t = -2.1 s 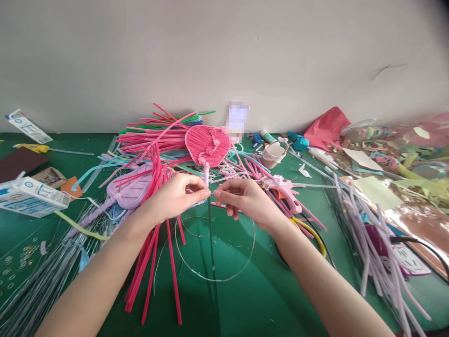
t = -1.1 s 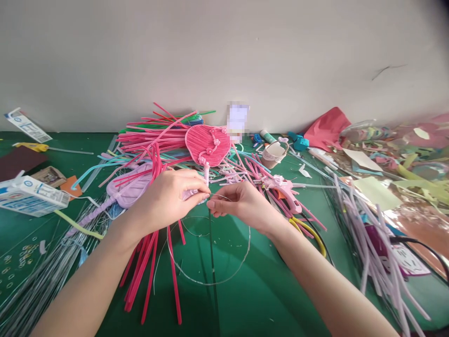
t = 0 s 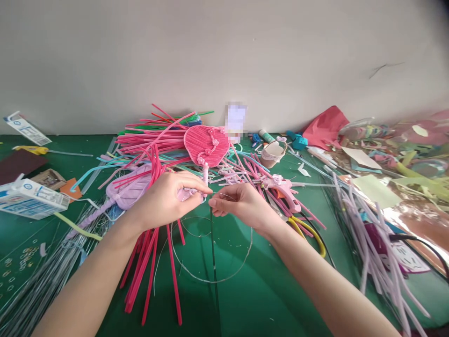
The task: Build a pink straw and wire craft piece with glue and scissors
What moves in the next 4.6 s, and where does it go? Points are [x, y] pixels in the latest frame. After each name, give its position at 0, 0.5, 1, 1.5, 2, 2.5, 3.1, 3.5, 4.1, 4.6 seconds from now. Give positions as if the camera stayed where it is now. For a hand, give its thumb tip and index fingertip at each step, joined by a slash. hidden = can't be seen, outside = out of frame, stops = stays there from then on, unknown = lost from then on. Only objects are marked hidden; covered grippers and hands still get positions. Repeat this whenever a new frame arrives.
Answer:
wire hoop with green stem: [213, 240] [210, 242] [210, 242] [215, 237] [221, 214] [226, 192] [211, 191] [208, 187] [225, 193] [225, 193]
left hand: [202, 196]/[213, 195] [213, 192]/[209, 193] [217, 198]/[210, 198] [214, 187]/[215, 190] [192, 184]/[196, 178] [217, 226]/[218, 230] [209, 217]/[209, 227] [207, 213]/[203, 224] [222, 220]/[216, 228] [219, 217]/[218, 226]
right hand: [203, 208]/[211, 208] [201, 209]/[208, 210] [200, 209]/[208, 210] [205, 205]/[213, 206] [222, 176]/[226, 179] [234, 156]/[236, 161] [301, 168]/[293, 174] [289, 205]/[300, 208] [248, 208]/[240, 216] [256, 204]/[247, 212]

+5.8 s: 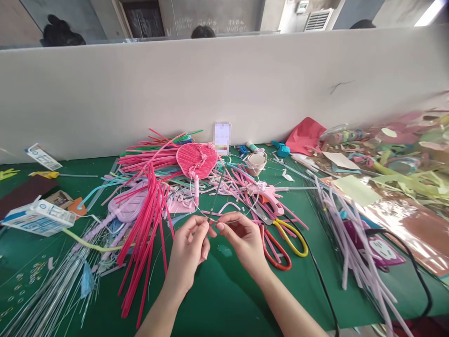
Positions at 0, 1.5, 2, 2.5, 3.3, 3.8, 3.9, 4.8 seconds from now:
wire hoop with green stem: [217, 193] [224, 193] [223, 195] [208, 201] [208, 193] [207, 182] [207, 181] [213, 185]
pink hot glue gun: [267, 194] [267, 194] [267, 194] [267, 194] [267, 192] [280, 183] [273, 185] [244, 196]
left hand: [209, 220]/[212, 229] [217, 223]/[220, 230] [217, 229]/[218, 240] [204, 229]/[202, 241] [204, 220]/[203, 227] [204, 211]/[204, 217] [205, 211]/[205, 218] [209, 214]/[209, 221]
right hand: [218, 225]/[220, 224] [219, 218]/[219, 220] [218, 219]/[217, 223] [222, 223]/[217, 225] [264, 199]/[277, 202] [271, 194]/[281, 198] [263, 199]/[274, 200] [244, 210]/[250, 203]

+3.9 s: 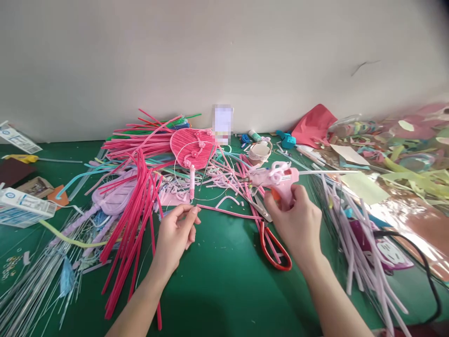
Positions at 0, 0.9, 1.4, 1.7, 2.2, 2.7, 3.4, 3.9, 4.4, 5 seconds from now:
wire hoop with green stem: [203, 172] [209, 178] [209, 177] [209, 176] [209, 175] [208, 175] [203, 173] [196, 168] [189, 162] [196, 154]
pink hot glue gun: [279, 180] [244, 192] [243, 192] [243, 191] [244, 191] [245, 191] [291, 182] hidden hidden [236, 200]
left hand: [199, 208]/[199, 214] [204, 211]/[204, 218] [203, 211]/[203, 218] [204, 211]/[204, 218] [203, 211]/[204, 218] [203, 211]/[204, 218] [197, 209]/[200, 217] [192, 212]/[196, 219] [191, 205]/[194, 212] [194, 203]/[200, 210]
right hand: [265, 195]/[278, 197] [244, 208]/[251, 200] [245, 208]/[252, 201] [245, 208]/[251, 201] [246, 208]/[252, 200] [247, 207]/[252, 200] [273, 191]/[288, 207] unknown

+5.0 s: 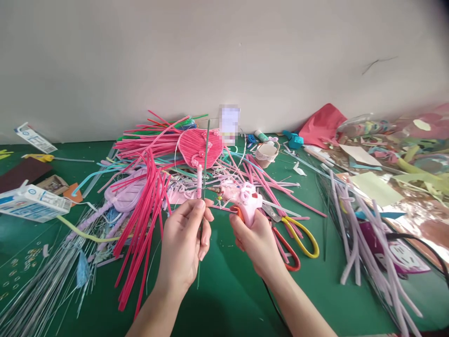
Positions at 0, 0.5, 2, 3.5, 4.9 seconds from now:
wire hoop with green stem: [207, 153] [209, 154] [216, 152] [213, 151] [223, 164]
pink hot glue gun: [245, 198] [245, 199] [248, 199] [296, 179] [300, 186]
left hand: [206, 200]/[210, 207] [207, 201]/[211, 208] [211, 201]/[215, 209] [208, 208]/[213, 211] [214, 209]/[221, 217]
right hand: [229, 214]/[238, 220] [232, 217]/[240, 220] [235, 219]/[242, 221] [294, 180]/[307, 191] [229, 194]/[230, 204]

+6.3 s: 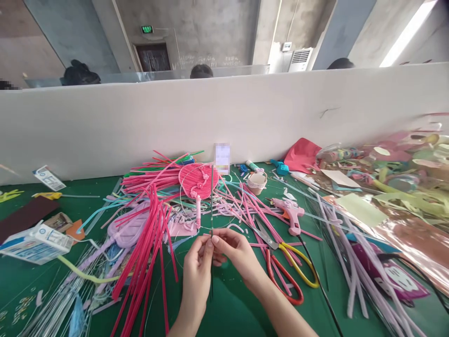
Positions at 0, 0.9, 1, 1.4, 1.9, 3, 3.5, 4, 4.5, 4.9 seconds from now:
wire hoop with green stem: [212, 192] [217, 197] [218, 197] [220, 204] [221, 197] [222, 195] [222, 194] [220, 197] stops
left hand: [215, 237]/[218, 241] [220, 241]/[230, 245] [223, 248]/[231, 247] [227, 254]/[229, 245] [228, 253]/[228, 244] [231, 254]/[232, 247] [232, 253]/[232, 250] [230, 252]/[227, 250] [224, 250]/[222, 233] [218, 246]/[220, 235]
right hand: [214, 236]/[211, 237] [217, 240]/[217, 244] [218, 239]/[217, 243] [219, 237]/[217, 238] [219, 235]/[218, 236] [229, 225]/[228, 227] [229, 225]/[229, 228] [227, 227]/[226, 230] [223, 229]/[223, 232] [222, 230]/[221, 232]

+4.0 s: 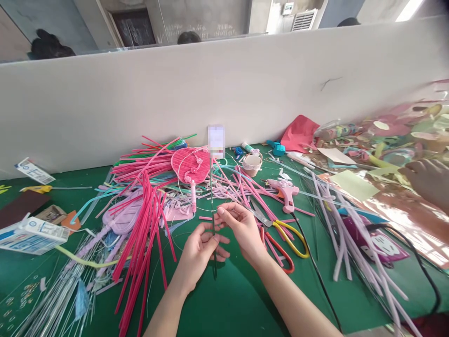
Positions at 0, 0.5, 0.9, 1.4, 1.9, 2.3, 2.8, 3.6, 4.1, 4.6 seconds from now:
left hand: [223, 232]/[221, 231] [216, 230]/[215, 215] [211, 228]/[213, 217] [210, 224]/[213, 216] [210, 225]/[212, 216] [209, 225]/[211, 219] [208, 225]/[211, 223] [208, 223]/[209, 234] [210, 222]/[212, 228] [207, 221]/[211, 235]
right hand: [219, 209]/[219, 212] [215, 211]/[216, 214] [214, 212]/[214, 214] [214, 212]/[215, 215] [214, 213]/[215, 215] [215, 212]/[215, 213] [214, 212]/[214, 215] [213, 214]/[213, 217] stops

